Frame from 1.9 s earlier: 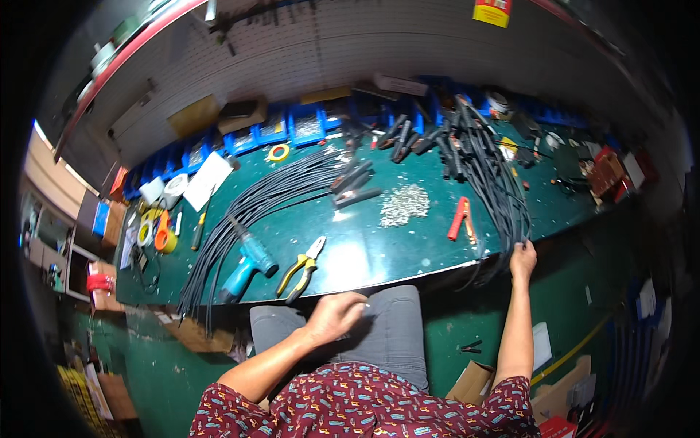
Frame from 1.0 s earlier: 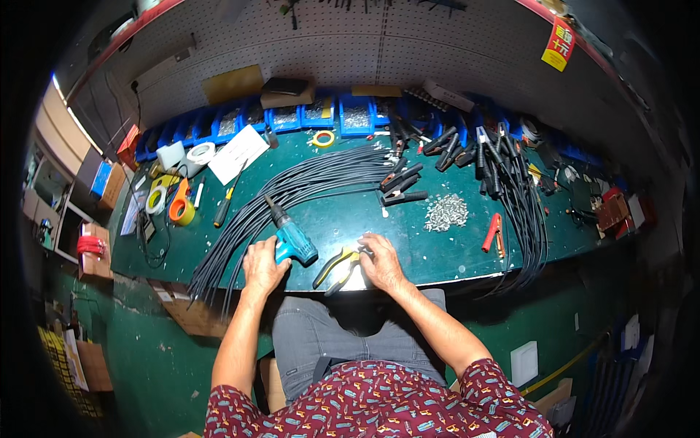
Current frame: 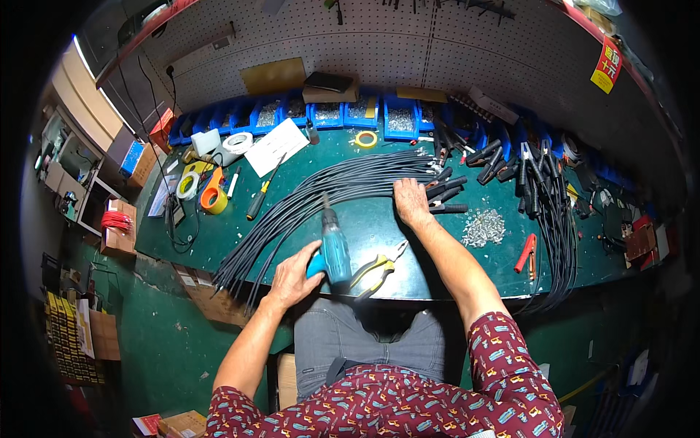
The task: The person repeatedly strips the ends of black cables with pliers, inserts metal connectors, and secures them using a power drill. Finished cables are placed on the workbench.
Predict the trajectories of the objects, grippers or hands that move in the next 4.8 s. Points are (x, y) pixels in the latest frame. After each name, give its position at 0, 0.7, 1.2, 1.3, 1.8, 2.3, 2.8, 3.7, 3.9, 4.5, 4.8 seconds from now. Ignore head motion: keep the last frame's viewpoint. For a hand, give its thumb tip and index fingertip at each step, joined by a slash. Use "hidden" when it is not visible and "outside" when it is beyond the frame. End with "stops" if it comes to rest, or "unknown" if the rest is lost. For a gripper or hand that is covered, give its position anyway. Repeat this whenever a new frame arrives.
teal cordless drill: (331, 252) (347, 258) stops
black cable with ring terminal: (297, 222) (302, 232) (293, 273) (291, 272) (302, 266) (338, 243) (343, 244) (346, 234) (344, 240) (342, 245) (338, 242)
black and copper battery clamp: (444, 207) (444, 207) (444, 207) (444, 207) (437, 203) (402, 255) (409, 261) (444, 265) stops
black clamp handle sleeve: hidden hidden hidden hidden hidden (391, 250) (394, 262) (465, 269) (472, 261) (443, 262) (412, 275)
left hand: (320, 276)/(319, 242) (335, 255)/(336, 238) (370, 290)/(365, 282) (366, 288)/(357, 288) (369, 276)/(359, 285) (389, 265)/(393, 257) (396, 265)/(400, 265) (418, 257)/(410, 249) (411, 280)/(412, 276) (429, 277)/(421, 256) (417, 282)/(406, 273)
right hand: (398, 193)/(397, 187) (348, 253)/(347, 242) (399, 259)/(401, 250) (426, 227)/(428, 215) (449, 202)/(448, 196) (402, 258)/(394, 264) (416, 256)/(404, 260) (484, 257)/(470, 247) (491, 250)/(481, 238) (461, 256)/(444, 241) (444, 267)/(452, 259)

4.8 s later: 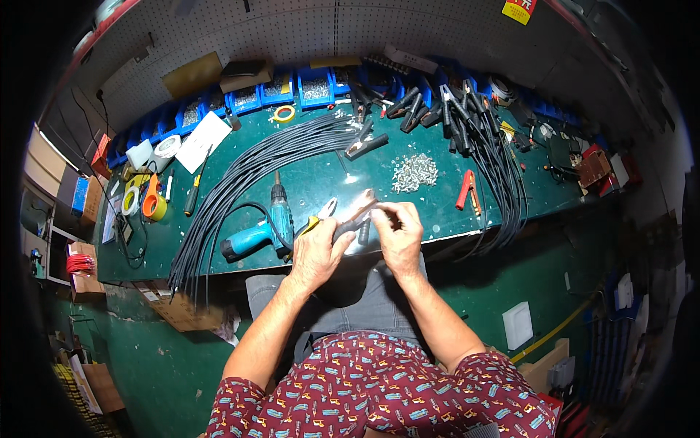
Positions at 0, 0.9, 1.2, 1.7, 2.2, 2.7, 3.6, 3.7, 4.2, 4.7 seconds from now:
black and copper battery clamp: (362, 209) (365, 208) (366, 206) (381, 201) (364, 208) (356, 212) (330, 198) (334, 199) (344, 200) (353, 205)
black clamp handle sleeve: (346, 229) (291, 253) (288, 255) hidden hidden hidden (327, 263) stops
left hand: (352, 235)/(340, 228) (339, 225)/(340, 221) (339, 231)/(337, 222) (339, 236)/(335, 209) (339, 233)/(349, 217) (346, 228)/(344, 234) (333, 225)/(338, 221) (333, 227)/(337, 221) (342, 230)/(349, 220) (343, 230)/(348, 223)
right hand: (376, 214)/(383, 205) (362, 213)/(381, 200) (370, 207)/(369, 202) (391, 186)/(380, 194) (364, 183)/(368, 207) (359, 186)/(357, 207) (396, 199)/(398, 198) (371, 210)/(371, 207) (352, 217)/(352, 210) (359, 218)/(358, 212)

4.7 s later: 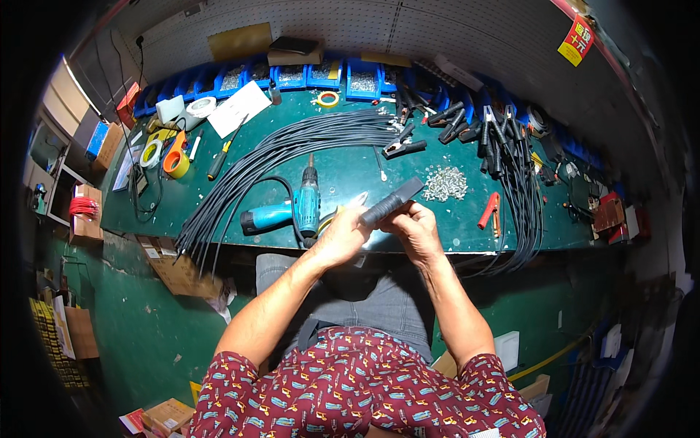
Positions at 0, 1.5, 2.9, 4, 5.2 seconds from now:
teal cordless drill: (303, 209) (303, 209) (303, 209) (303, 211) (317, 199)
black and copper battery clamp: (393, 203) (375, 184) (416, 178) (434, 157) (419, 152)
left hand: (371, 225)/(376, 220) (364, 218)/(368, 204) (364, 208)/(366, 186) (286, 225)/(290, 192) (331, 215)/(338, 221)
right hand: (390, 217)/(389, 211) (429, 169)/(429, 168) (401, 189)/(394, 180) (428, 168)/(414, 161) (416, 167)/(396, 160)

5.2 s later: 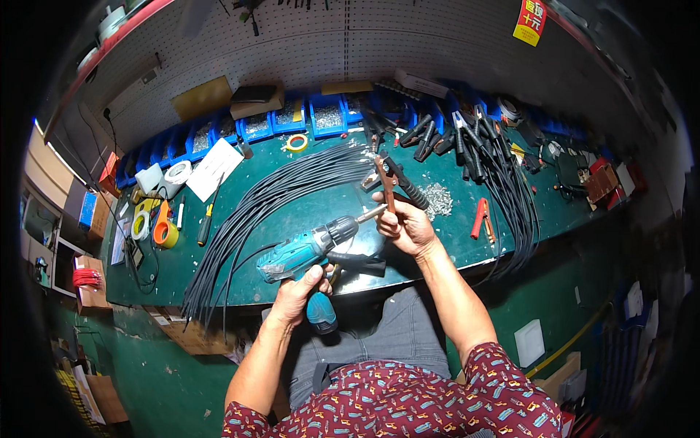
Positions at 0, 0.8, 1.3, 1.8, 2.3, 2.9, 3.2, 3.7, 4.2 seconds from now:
teal cordless drill: (301, 255) (301, 256) (301, 257) (302, 258) (302, 259) (281, 238) (299, 225) stops
black cable with ring terminal: (273, 246) (276, 246) (276, 247) (277, 247) (277, 248) (304, 253) (307, 258) (296, 254) (295, 253)
black and copper battery clamp: (393, 183) (389, 189) (385, 190) (384, 192) (383, 194) (400, 186) (400, 186) (401, 192) (408, 198)
left hand: (318, 267)/(328, 269) (317, 270)/(325, 275) (319, 272)/(325, 277) (318, 271)/(325, 277) (317, 273)/(324, 279) (298, 260)/(296, 246) (283, 238)/(285, 212) (391, 235)/(379, 204) (403, 222)/(400, 208)
right hand: (393, 199)/(372, 196) (389, 204)/(371, 203) (386, 205)/(368, 208) (386, 206)/(368, 211) (384, 208)/(367, 213) (398, 197)/(381, 199) (402, 196)/(387, 194) (401, 200)/(394, 194) (405, 210)/(399, 214)

